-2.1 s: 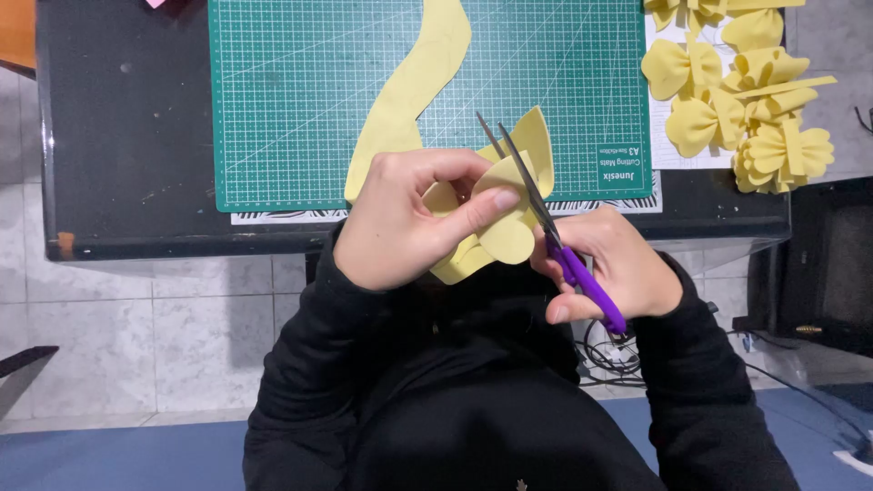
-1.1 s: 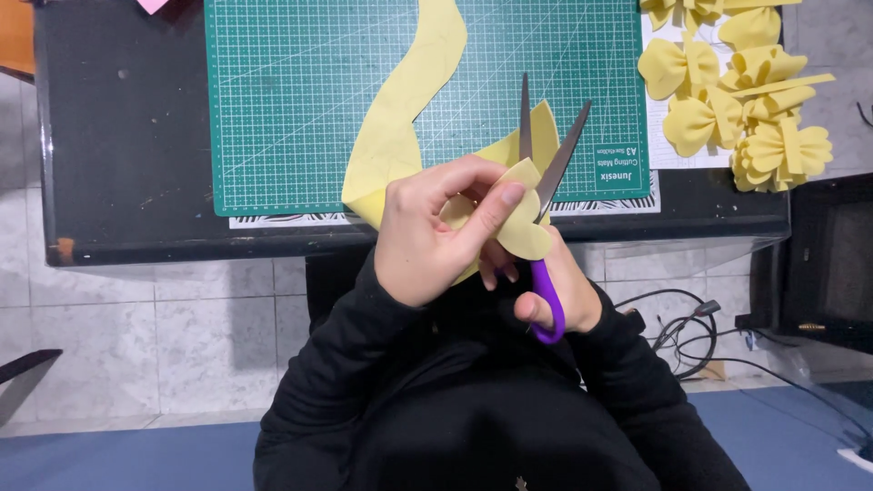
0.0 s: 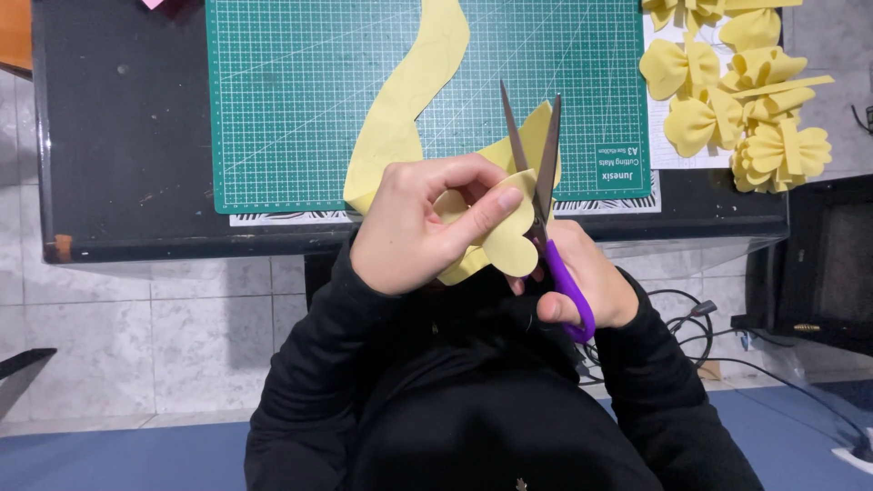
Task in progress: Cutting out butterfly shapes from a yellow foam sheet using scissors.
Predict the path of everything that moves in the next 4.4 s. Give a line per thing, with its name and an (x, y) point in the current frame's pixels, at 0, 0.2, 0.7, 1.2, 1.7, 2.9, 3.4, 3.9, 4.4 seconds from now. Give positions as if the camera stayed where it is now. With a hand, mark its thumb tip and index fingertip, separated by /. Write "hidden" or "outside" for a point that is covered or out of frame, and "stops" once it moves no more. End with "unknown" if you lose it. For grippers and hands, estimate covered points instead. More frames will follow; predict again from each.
purple-handled scissors: (540, 229) (541, 228) (549, 229) (625, 181) (654, 173) (654, 188) (675, 165) (646, 122) (650, 106)
yellow foam butterfly cutout: (494, 222) (491, 221) (486, 225) (478, 197) (346, 46) outside stops
long yellow foam sheet: (389, 143) (389, 143) (389, 143) (389, 143) (389, 143) (389, 143) (389, 143) (389, 143) (420, 171)
left hand: (515, 196)/(507, 206) (512, 197)/(505, 203) (509, 199)/(500, 206) (500, 178)/(498, 179) (327, 15)/(340, 16) (393, 91)/(372, 36) unknown
right hand: (545, 313)/(525, 281) (542, 306)/(530, 283) (539, 314)/(557, 282) (577, 251)/(592, 248) (615, 231)/(610, 239) (608, 232)/(611, 243) (605, 194)/(621, 209) (599, 152)/(627, 143) (609, 139)/(634, 141)

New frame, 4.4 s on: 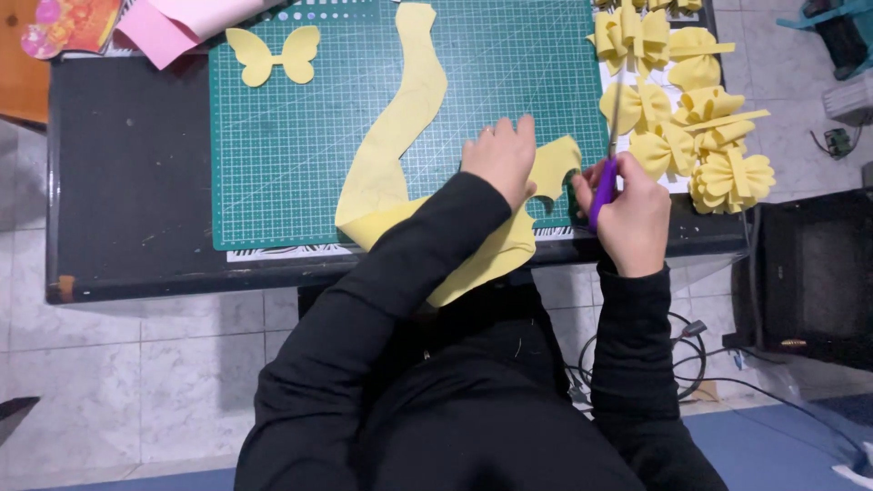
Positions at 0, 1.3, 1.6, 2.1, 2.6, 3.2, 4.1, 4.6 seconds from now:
purple-handled scissors: (611, 154) (576, 186) (637, 207) (551, 346) (525, 298) stops
long yellow foam sheet: (409, 215) (466, 188) (476, 192) (481, 190) (486, 189) stops
left hand: (530, 190)/(521, 131) (458, 218)/(465, 227) (489, 247)/(489, 232) (500, 241)/(492, 194) (506, 252)/(479, 198) (510, 259)/(482, 200) (511, 267)/(484, 205) (514, 261)/(496, 202)
right hand: (578, 183)/(600, 184) (515, 236)/(549, 229) (562, 225)/(592, 228) (538, 398)/(542, 382) (497, 356)/(504, 331) (500, 355)/(511, 335) stops

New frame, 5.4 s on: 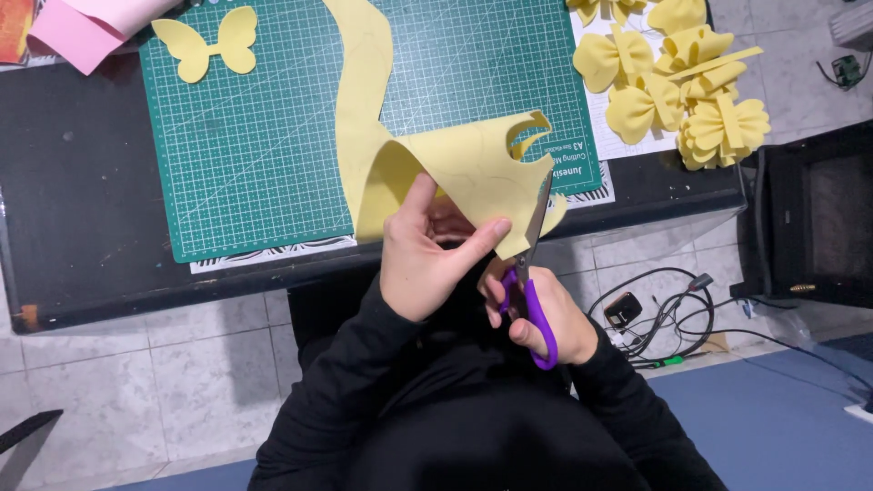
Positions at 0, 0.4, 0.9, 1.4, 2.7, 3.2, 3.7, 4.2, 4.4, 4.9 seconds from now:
left hand: (505, 227)/(467, 173) (504, 230)/(462, 190) (498, 228)/(453, 190) (493, 229)/(453, 196) (490, 230)/(452, 192) (494, 231)/(455, 192) (500, 234)/(461, 196) (495, 238)/(462, 196) (493, 228)/(459, 193) (496, 236)/(461, 202)
right hand: (510, 333)/(495, 303) (506, 324)/(489, 306) (501, 324)/(495, 314) (508, 323)/(495, 301) (513, 333)/(513, 314) (509, 338)/(522, 324) (515, 333)/(517, 310) (515, 335)/(536, 319) stops

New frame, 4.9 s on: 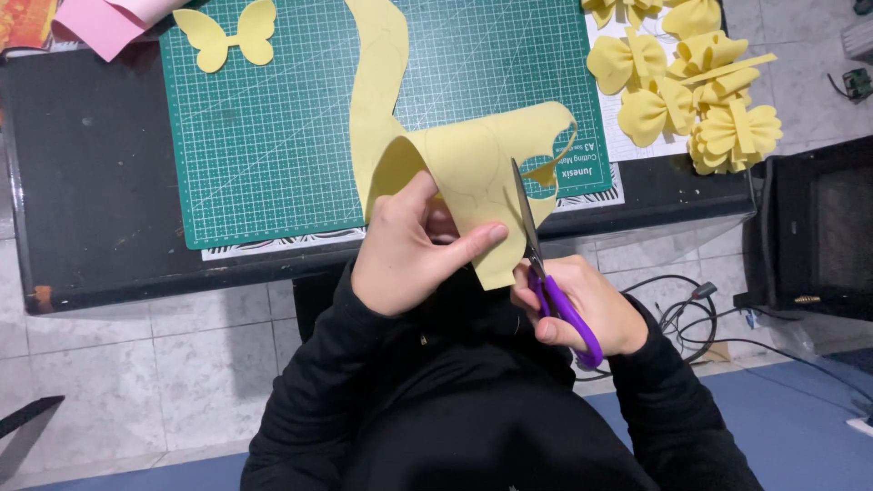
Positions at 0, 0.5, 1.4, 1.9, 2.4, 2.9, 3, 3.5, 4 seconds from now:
long yellow foam sheet: (458, 157) (459, 160) (468, 163) (476, 164) (480, 164) (488, 170) stops
left hand: (508, 233)/(474, 199) (503, 236)/(472, 197) (505, 245)/(478, 198) (499, 241)/(477, 197) (494, 245)/(477, 198) (495, 253)/(484, 201) (496, 254)/(476, 210) (503, 266)/(477, 221) (499, 264)/(473, 220)
right hand: (529, 336)/(544, 314) (531, 340)/(555, 320) (536, 339)/(560, 313) (539, 342)/(553, 305) (543, 339)/(569, 306) (546, 347)/(562, 305) (546, 345)/(567, 306) (550, 352)/(564, 306) (545, 346)/(573, 305)

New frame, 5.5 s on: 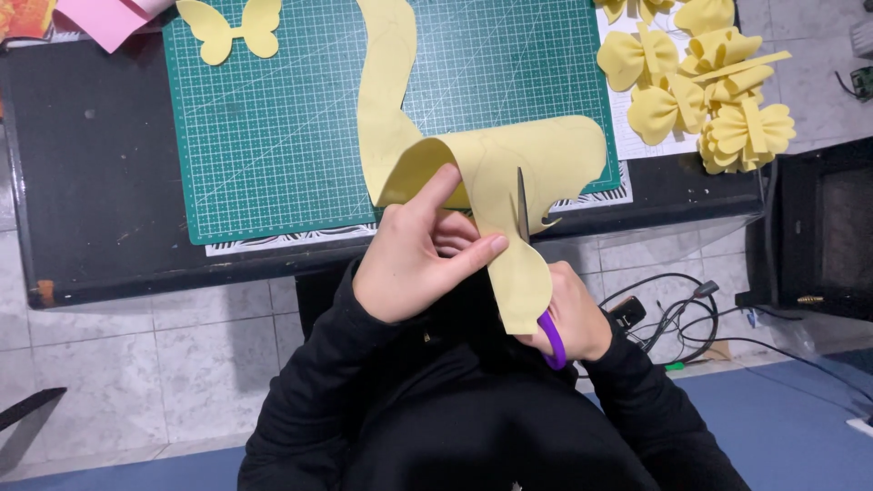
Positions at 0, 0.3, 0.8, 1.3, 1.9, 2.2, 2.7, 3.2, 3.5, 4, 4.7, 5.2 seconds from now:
purple-handled scissors: (529, 262) (529, 259) (539, 265) (534, 262) (539, 256) (538, 257) (537, 254) (541, 252) (544, 246) (547, 252) (545, 252) (539, 257)
long yellow foam sheet: (488, 164) (488, 165) (494, 159) (488, 159) (492, 146) (488, 144) (488, 144) (490, 147) (491, 144) (497, 150) (493, 152) (489, 151)
left hand: (493, 244)/(475, 185) (496, 221)/(477, 180) (510, 230)/(487, 187) (507, 230)/(481, 180) (521, 217)/(486, 197) (516, 222)/(485, 196) (520, 217)/(488, 193) (520, 222)/(501, 212) (521, 223)/(491, 203) (523, 234)/(489, 212) (513, 234)/(483, 201) (506, 237)/(477, 209)
right hand: (504, 326)/(529, 313) (498, 321)/(528, 316) (493, 314)/(526, 308) (494, 312)/(531, 309) (506, 307)/(511, 301) (502, 313)/(502, 299) (507, 306)/(510, 297) (506, 310)/(510, 299) (514, 303)/(519, 305) (517, 305)/(517, 307) (510, 320)/(543, 333) (518, 312)/(522, 301)

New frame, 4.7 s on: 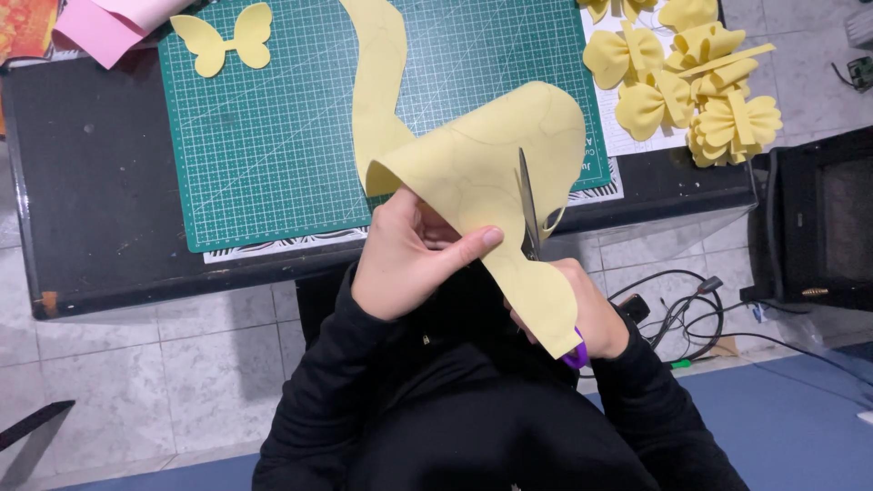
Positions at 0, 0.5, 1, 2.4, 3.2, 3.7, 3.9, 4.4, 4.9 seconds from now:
long yellow foam sheet: (477, 157) (473, 156) (475, 161) (484, 164) (478, 161) (479, 163) (481, 163) (491, 171) (491, 171)
right hand: (502, 320)/(536, 333) (510, 313)/(516, 302) (513, 316)/(535, 310) (509, 318)/(528, 302) (520, 319)/(550, 310) (520, 318)/(547, 303) (528, 320)/(558, 307) (532, 321)/(556, 300) (541, 319)/(573, 302)

